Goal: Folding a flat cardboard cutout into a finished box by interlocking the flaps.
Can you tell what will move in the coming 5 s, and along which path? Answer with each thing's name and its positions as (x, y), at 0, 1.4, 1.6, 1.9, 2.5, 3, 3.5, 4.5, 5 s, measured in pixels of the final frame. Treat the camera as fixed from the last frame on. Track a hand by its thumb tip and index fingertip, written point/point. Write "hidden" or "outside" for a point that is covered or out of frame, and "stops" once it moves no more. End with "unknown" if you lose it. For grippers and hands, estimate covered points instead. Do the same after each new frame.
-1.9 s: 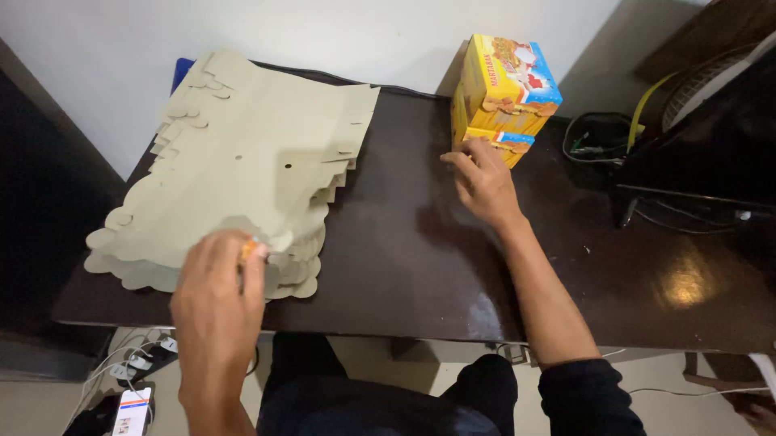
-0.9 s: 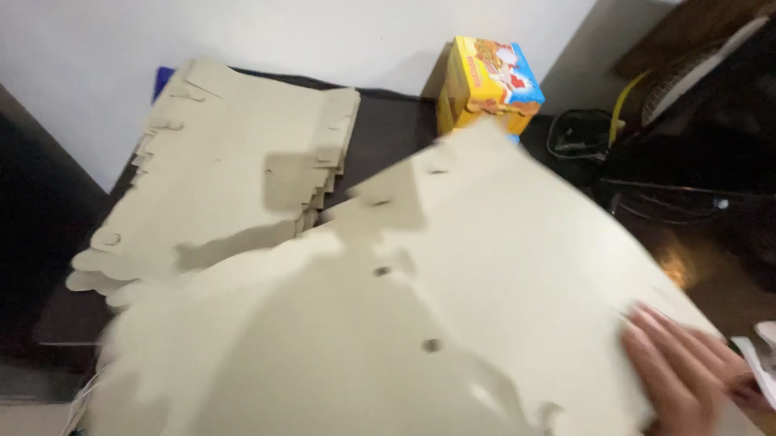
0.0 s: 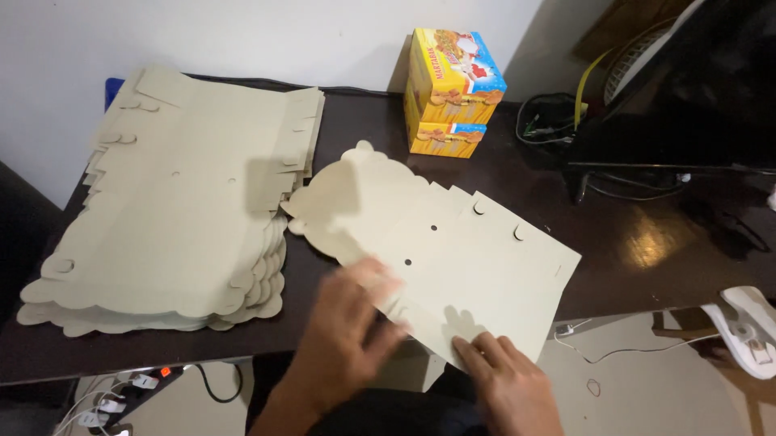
die-cut cardboard box blank: (436, 252) (413, 265) (406, 265) (396, 267) (391, 249) (380, 249) (381, 251) (411, 271) (402, 265)
left hand: (405, 327)/(399, 283) (353, 363)/(397, 327) (330, 343)/(361, 316) (365, 370)/(372, 330) (320, 323)/(312, 314) (405, 332)/(395, 296) (439, 333)/(429, 329) (462, 411)/(446, 419) (428, 339)/(426, 320)
right hand: (473, 370)/(457, 338) (444, 360)/(444, 347) (420, 360)/(416, 337) (404, 365)/(388, 345) (481, 378)/(468, 323) (452, 334)/(443, 318) (501, 322)/(461, 317) (470, 371)/(449, 349) (452, 396)/(430, 344)

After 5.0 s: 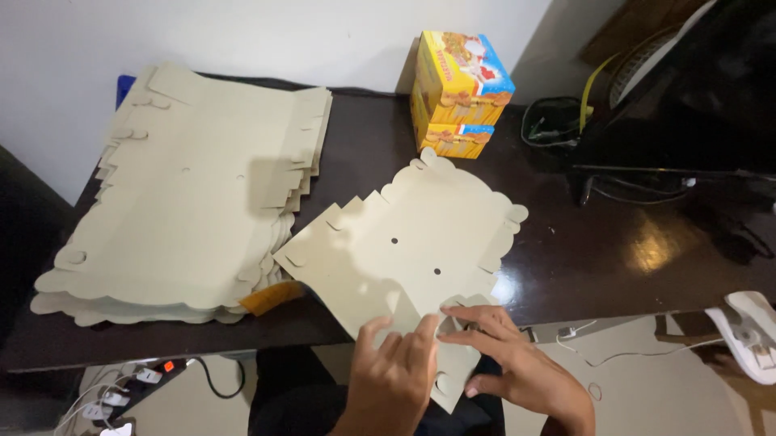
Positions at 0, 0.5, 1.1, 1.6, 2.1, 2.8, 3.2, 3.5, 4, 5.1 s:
die-cut cardboard box blank: (411, 263) (408, 259) (406, 258) (407, 257) (407, 256) (406, 252) (403, 252) (406, 250) (407, 248) (449, 262)
left hand: (436, 336)/(435, 316) (457, 340)/(469, 313) (442, 356)/(456, 309) (454, 341)/(451, 313) (451, 337)/(454, 324) (455, 342)/(461, 323) (452, 337)/(456, 327) (461, 353)/(465, 336) (461, 350)/(463, 343) (405, 318)/(413, 286)
right hand: (459, 394)/(438, 341) (485, 350)/(459, 351) (465, 339)/(455, 342) (458, 332)/(462, 331) (467, 328)/(465, 330) (473, 326)/(466, 325) (475, 330)/(476, 327) (476, 336)/(475, 333) (483, 338)/(473, 330) (444, 326)/(439, 301)

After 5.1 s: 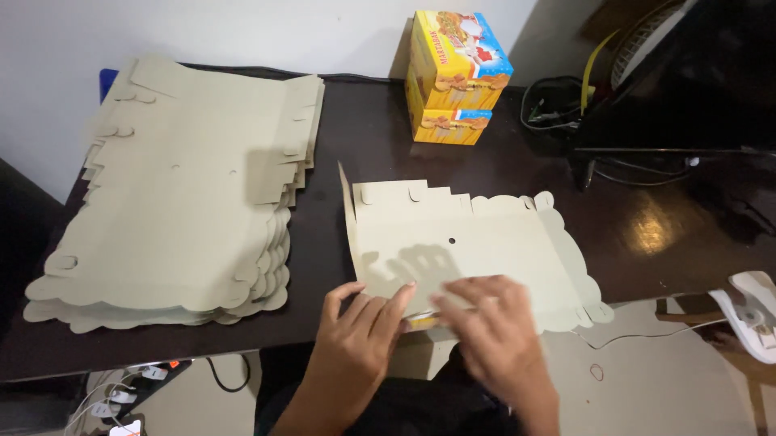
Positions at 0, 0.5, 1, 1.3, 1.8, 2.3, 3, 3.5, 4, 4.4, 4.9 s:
die-cut cardboard box blank: (451, 257) (431, 239) (449, 252) (444, 245) (445, 236) (436, 233) (429, 229) stops
left hand: (407, 317)/(415, 283) (422, 306)/(420, 285) (447, 321)/(461, 317) (429, 307)/(449, 301) (448, 302)/(471, 277) (442, 292)/(472, 257) (439, 289)/(440, 281) (442, 292)/(469, 267) (448, 283)/(458, 272) (442, 286)/(440, 292) (431, 288)/(457, 288)
right hand: (448, 322)/(442, 298) (475, 325)/(469, 305) (486, 288)/(477, 289) (465, 290)/(463, 293) (471, 283)/(464, 304) (460, 280)/(464, 294) (467, 327)/(451, 312) (466, 310)/(451, 299) (461, 308)/(455, 300) (456, 302)/(456, 302) (463, 305)/(461, 307)

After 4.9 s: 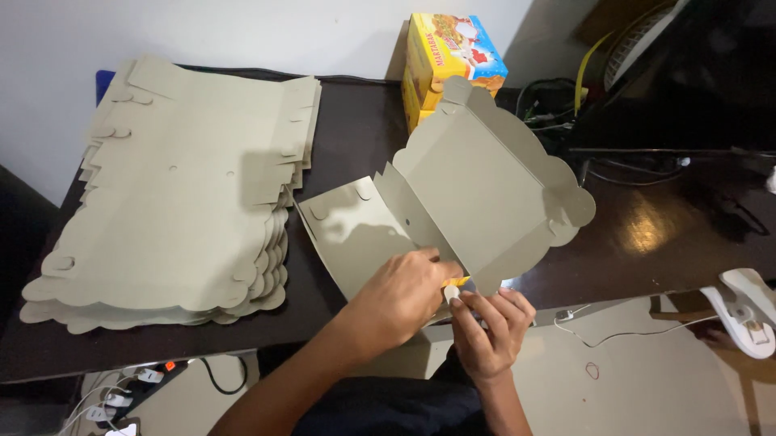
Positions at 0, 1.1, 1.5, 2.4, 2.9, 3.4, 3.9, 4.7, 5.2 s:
die-cut cardboard box blank: (427, 225) (427, 231) (421, 229) (419, 233) (423, 234) (423, 237) (420, 225) (408, 231) (396, 224)
left hand: (427, 286)/(453, 286) (436, 280)/(465, 288) (441, 274)/(456, 285) (415, 316)/(433, 294) (441, 306)/(460, 292) (400, 363)/(406, 297) (421, 325)/(414, 314) (483, 295)/(487, 276) (325, 312)/(367, 300)
right hand: (459, 302)/(457, 305) (463, 314)/(473, 313) (428, 343)/(455, 316) (437, 353)/(446, 333) (538, 413)/(516, 415) (492, 401)/outside (495, 392)/(492, 427) (512, 328)/(513, 309) (459, 285)/(464, 270)

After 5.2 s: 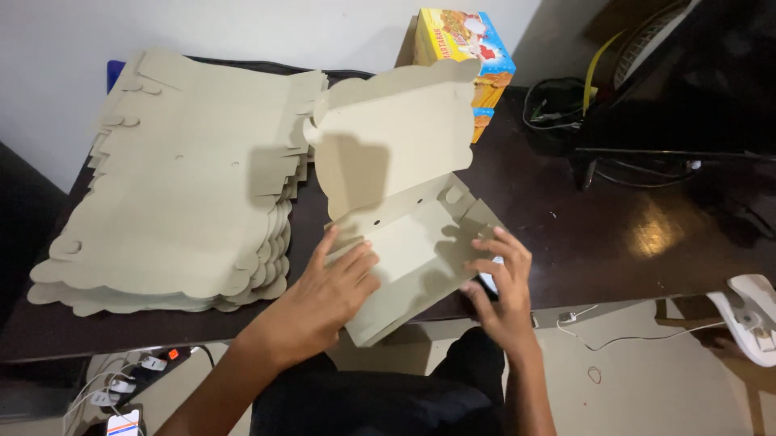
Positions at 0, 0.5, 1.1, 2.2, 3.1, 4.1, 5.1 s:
die-cut cardboard box blank: (400, 218) (418, 202) (421, 200) (427, 218) (428, 214) (415, 213) (415, 217)
left hand: (327, 303)/(370, 292) (380, 263)/(385, 260) (428, 268)/(438, 258) (459, 307)/(472, 301) (493, 278)/(511, 259) (489, 276)/(506, 269) (494, 287)/(513, 278)
right hand: (462, 280)/(468, 266) (504, 233)/(494, 201) (499, 293)/(497, 284) (482, 324)/(485, 306) (492, 333)/(481, 330) (510, 271)/(499, 278) (510, 277)/(505, 286)

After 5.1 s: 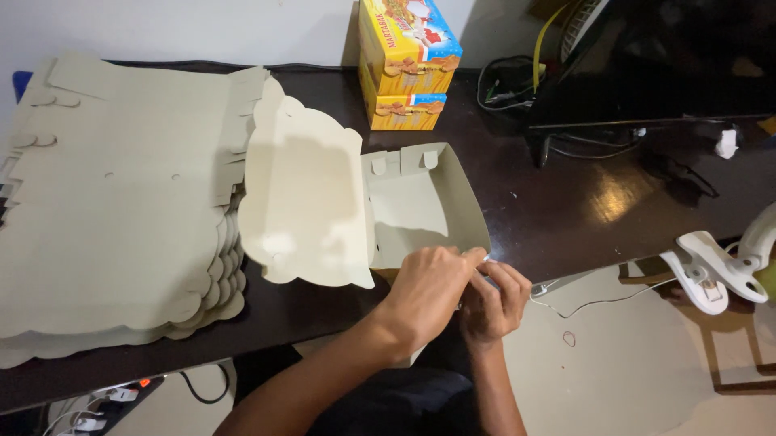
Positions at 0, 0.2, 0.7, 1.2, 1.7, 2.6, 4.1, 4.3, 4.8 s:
die-cut cardboard box blank: (371, 212) (369, 221) (365, 226) (357, 227) (359, 216) (354, 201) (380, 195) (381, 195) (372, 204)
left hand: (457, 274)/(475, 262) (464, 282)/(472, 265) (456, 280)/(467, 262) (450, 275)/(460, 271) (442, 269)/(453, 258) (386, 264)/(393, 267) (431, 245)/(439, 255) (437, 241)/(444, 253) (451, 264)/(466, 249)
right hand: (470, 263)/(467, 272) (472, 270)/(482, 267) (473, 276)/(496, 255) (465, 270)/(484, 255) (451, 268)/(478, 232) (418, 271)/(425, 260) (418, 270)/(429, 287) (421, 267)/(432, 282) (430, 265)/(430, 260)

